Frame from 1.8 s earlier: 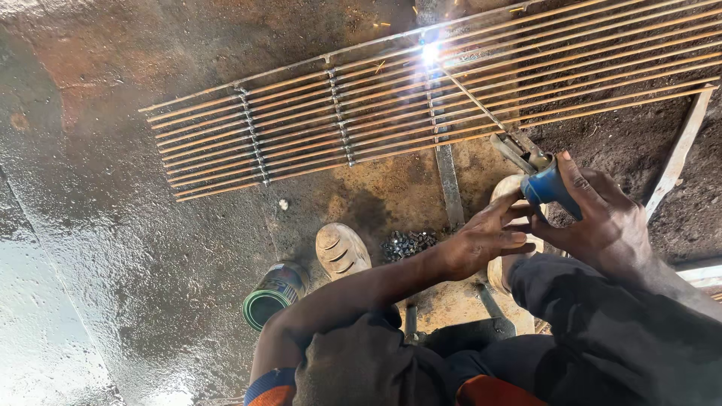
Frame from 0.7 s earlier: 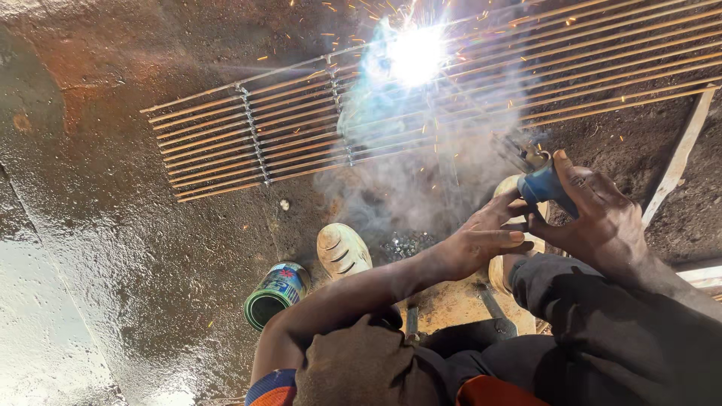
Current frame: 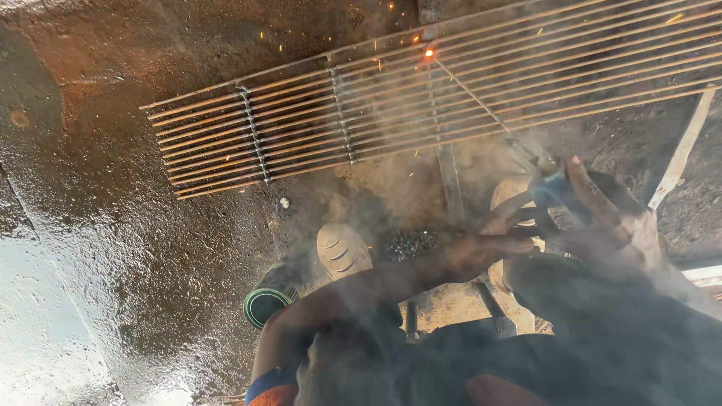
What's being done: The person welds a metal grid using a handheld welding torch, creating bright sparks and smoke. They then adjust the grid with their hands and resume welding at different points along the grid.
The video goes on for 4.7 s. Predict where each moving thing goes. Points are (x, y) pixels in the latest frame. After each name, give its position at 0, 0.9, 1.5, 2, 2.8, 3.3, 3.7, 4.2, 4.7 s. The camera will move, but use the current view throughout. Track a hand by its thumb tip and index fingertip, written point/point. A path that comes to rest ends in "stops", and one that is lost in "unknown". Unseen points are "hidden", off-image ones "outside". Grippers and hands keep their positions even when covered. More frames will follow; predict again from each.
right hand: (538, 220)/(575, 150) (535, 226)/(560, 157) (540, 226)/(562, 158) (537, 225)/(559, 160) (546, 221)/(569, 155) (539, 226)/(562, 160) stops

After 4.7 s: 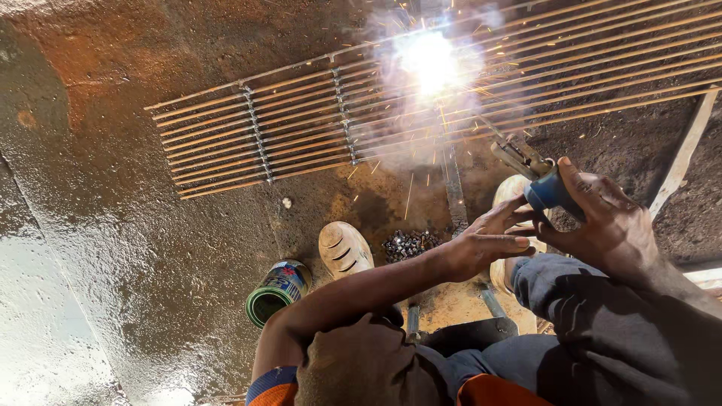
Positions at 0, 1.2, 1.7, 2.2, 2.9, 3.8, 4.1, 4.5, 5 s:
blue-handled welding electrode holder with rod: (545, 186) (565, 189) (556, 195) (553, 194) stops
right hand: (543, 235)/(565, 162) (561, 229)/(579, 161) (553, 235)/(572, 170) (547, 237)/(567, 170) (550, 237)/(568, 167) (548, 239)/(563, 163) (542, 235)/(564, 165) stops

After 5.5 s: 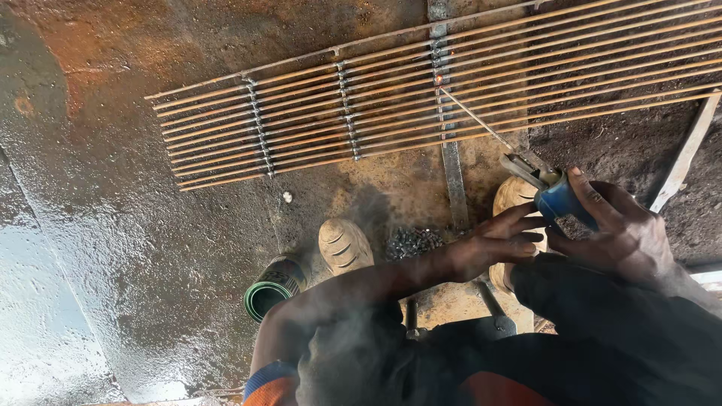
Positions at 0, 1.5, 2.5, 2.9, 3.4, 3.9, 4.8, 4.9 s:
right hand: (554, 240)/(571, 171) (567, 235)/(549, 207) (557, 244)/(578, 172) (555, 243)/(573, 175) (554, 243)/(570, 175) (555, 243)/(574, 175) stops

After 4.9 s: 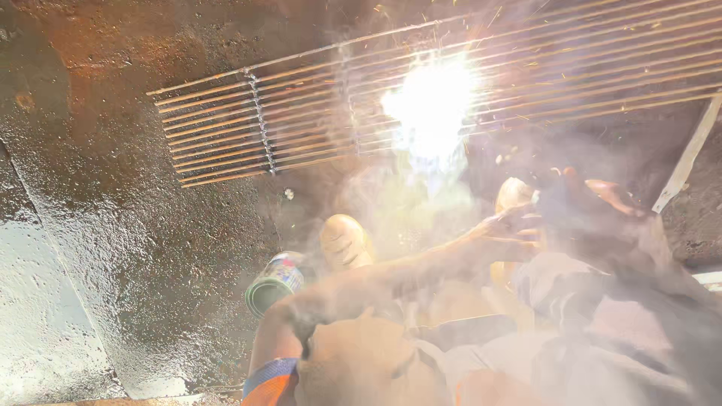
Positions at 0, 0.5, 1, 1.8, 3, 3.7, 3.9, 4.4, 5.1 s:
left hand: (528, 250)/(535, 208) (532, 253)/(545, 210) (532, 250)/(544, 211) (530, 250)/(539, 209) (526, 259)/(542, 218) (529, 253)/(550, 218) (529, 254)/(546, 216) (529, 252)/(543, 214) (528, 248)/(539, 211)

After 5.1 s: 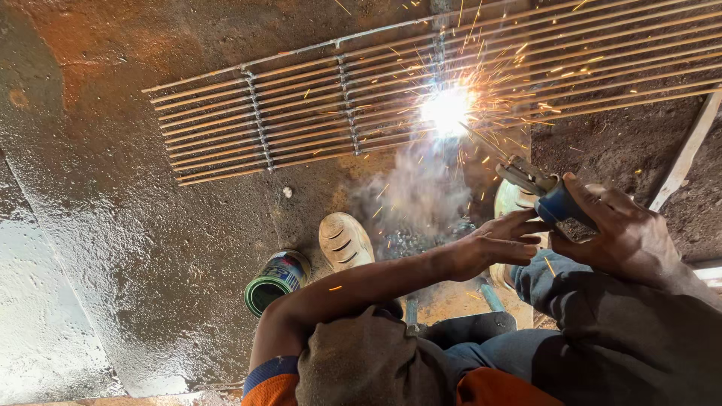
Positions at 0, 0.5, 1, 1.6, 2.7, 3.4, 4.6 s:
left hand: (529, 248)/(540, 211) (530, 253)/(546, 215) (532, 250)/(550, 215) (535, 252)/(555, 217) (531, 252)/(551, 215) (528, 249)/(542, 218) (535, 253)/(548, 218)
right hand: (555, 244)/(569, 179) (572, 285)/(570, 246) (559, 254)/(572, 180) (566, 243)/(574, 181) (559, 248)/(572, 178) (556, 245)/(562, 181) (557, 243)/(565, 181)

